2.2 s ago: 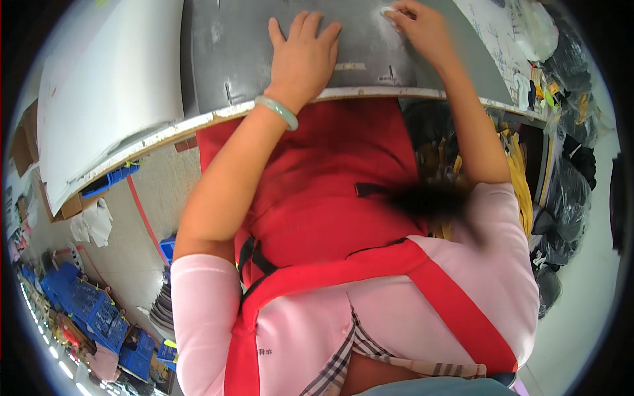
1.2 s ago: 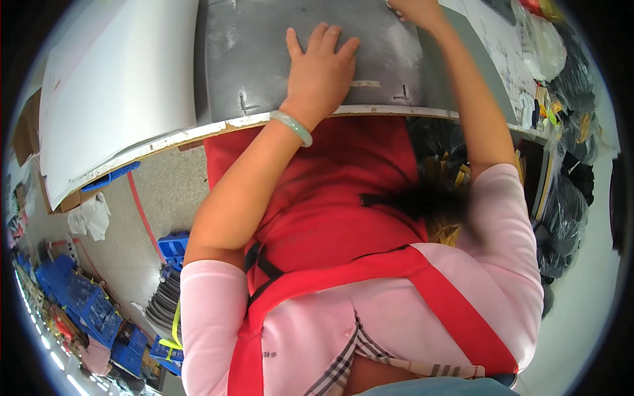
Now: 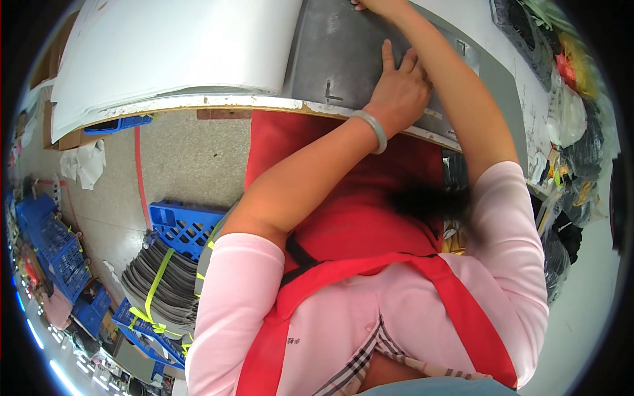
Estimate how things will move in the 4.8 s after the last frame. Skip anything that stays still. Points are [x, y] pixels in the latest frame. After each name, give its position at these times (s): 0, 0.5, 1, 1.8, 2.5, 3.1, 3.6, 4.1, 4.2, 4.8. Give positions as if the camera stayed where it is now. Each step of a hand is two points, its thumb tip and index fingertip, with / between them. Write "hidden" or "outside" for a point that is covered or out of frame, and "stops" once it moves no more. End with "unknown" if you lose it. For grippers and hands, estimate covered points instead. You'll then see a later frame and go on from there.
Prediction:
gray slotted marking template: [386, 61] [386, 61] [386, 61] [386, 61] [401, 62] [410, 53] [407, 57] [423, 56] [433, 57] [446, 65]
white chalk piece: [355, 3] [338, 83] [336, 86] [472, 66] [469, 60] hidden hidden hidden hidden [528, 122]
gray fabric sheet with white backing: [495, 94] [495, 94] [495, 94] [495, 94] [495, 94] [495, 94] [495, 94] [495, 94] [377, 87] outside
left hand: [425, 86]/[428, 70] [429, 94]/[432, 73] [426, 86]/[432, 67] [425, 84]/[429, 71] [425, 83]/[436, 68] [387, 113]/[394, 99] [381, 109]/[386, 98] [418, 118]/[437, 113] [446, 121]/[460, 117] outside
right hand: outside [334, 77]/[341, 79] [341, 85]/[338, 77] [464, 63]/[465, 59] [475, 65]/[467, 57] [486, 66]/[477, 52] [487, 68]/[475, 53] [496, 73]/[485, 56] [505, 76]/[496, 57] [526, 120]/[512, 100]

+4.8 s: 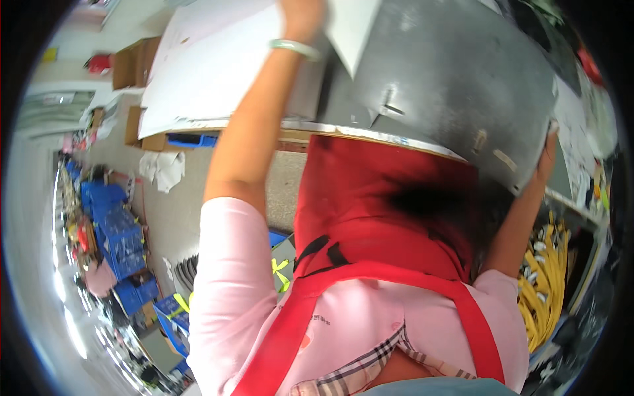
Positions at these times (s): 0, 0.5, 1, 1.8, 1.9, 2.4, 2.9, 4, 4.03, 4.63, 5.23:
gray slotted marking template: [458, 84] [430, 85] [413, 97] [409, 102] [410, 103] [410, 98] stops
white chalk piece: [554, 125] [519, 93] [486, 76] hidden hidden hidden [488, 83] [480, 138] [480, 136] [474, 65] [477, 66]
gray fabric sheet with white backing: [312, 40] [239, 71] [248, 72] stops
left hand: outside [176, 107]/[156, 111] [356, 127]/[358, 114] [361, 131]/[360, 121] [361, 131]/[360, 122] [360, 130]/[359, 122] [433, 111]/[430, 107] [431, 102]/[435, 88] stops
right hand: [549, 122]/[535, 106] [516, 93]/[504, 85] [488, 78]/[488, 79] [485, 83]/[486, 87] [485, 83]/[487, 87] [482, 81]/[485, 86] [491, 85]/[491, 85] [478, 141]/[480, 137] [478, 140]/[481, 136] [476, 66]/[479, 69] [477, 57]/[479, 60]

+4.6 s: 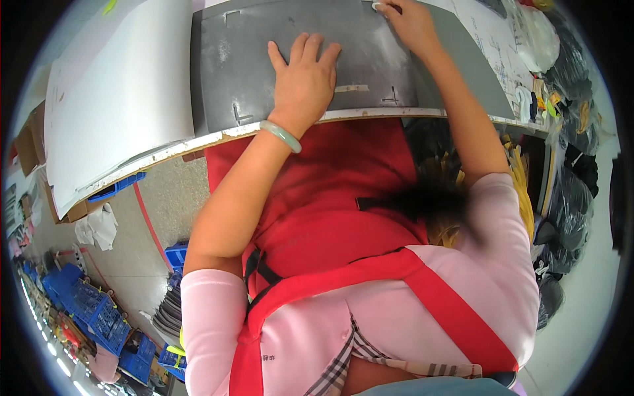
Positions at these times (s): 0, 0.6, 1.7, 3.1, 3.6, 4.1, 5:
gray slotted marking template: [305, 57] [305, 57] [305, 57] [305, 57] [305, 57] [305, 57] [318, 47]
white chalk piece: [377, 6] [380, 6] hidden [250, 93] [249, 99] [249, 108] [406, 18]
left hand: [329, 63]/[336, 47] [328, 62]/[335, 45] [334, 65]/[335, 43] [347, 62]/[340, 38] [347, 63]/[341, 37] [353, 64]/[343, 37] [361, 86]/[370, 67]
right hand: [379, 6]/[383, 8] outside outside [244, 90]/[256, 88] [247, 103]/[243, 91] [249, 94]/[247, 83] [405, 15]/[397, 14]

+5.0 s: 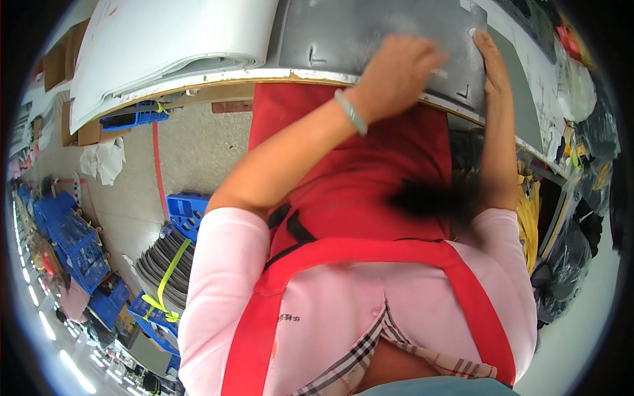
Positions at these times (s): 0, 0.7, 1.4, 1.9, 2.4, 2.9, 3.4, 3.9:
gray slotted marking template: [386, 35] [392, 28] [388, 33] [386, 35] [396, 26] [398, 17] [429, 30] [432, 48]
white chalk piece: [474, 34] hidden hidden hidden hidden [503, 65] [510, 91] [513, 91]
gray fabric sheet with white backing: [519, 89] [519, 89] [519, 89] [519, 89] [519, 89] [533, 101] outside [177, 19]
left hand: [431, 74]/[443, 60] [364, 73]/[371, 66] [358, 70]/[365, 62] [358, 72]/[364, 67] [398, 77]/[420, 73] [453, 66]/[455, 60] outside [110, 64]/[110, 76]
right hand: [474, 30]/[466, 28] [480, 32]/[468, 20] [477, 32]/[465, 20] [478, 32]/[465, 21] [481, 32]/[469, 22] [507, 69]/[498, 57] [505, 91]/[498, 76] [513, 89]/[502, 79]

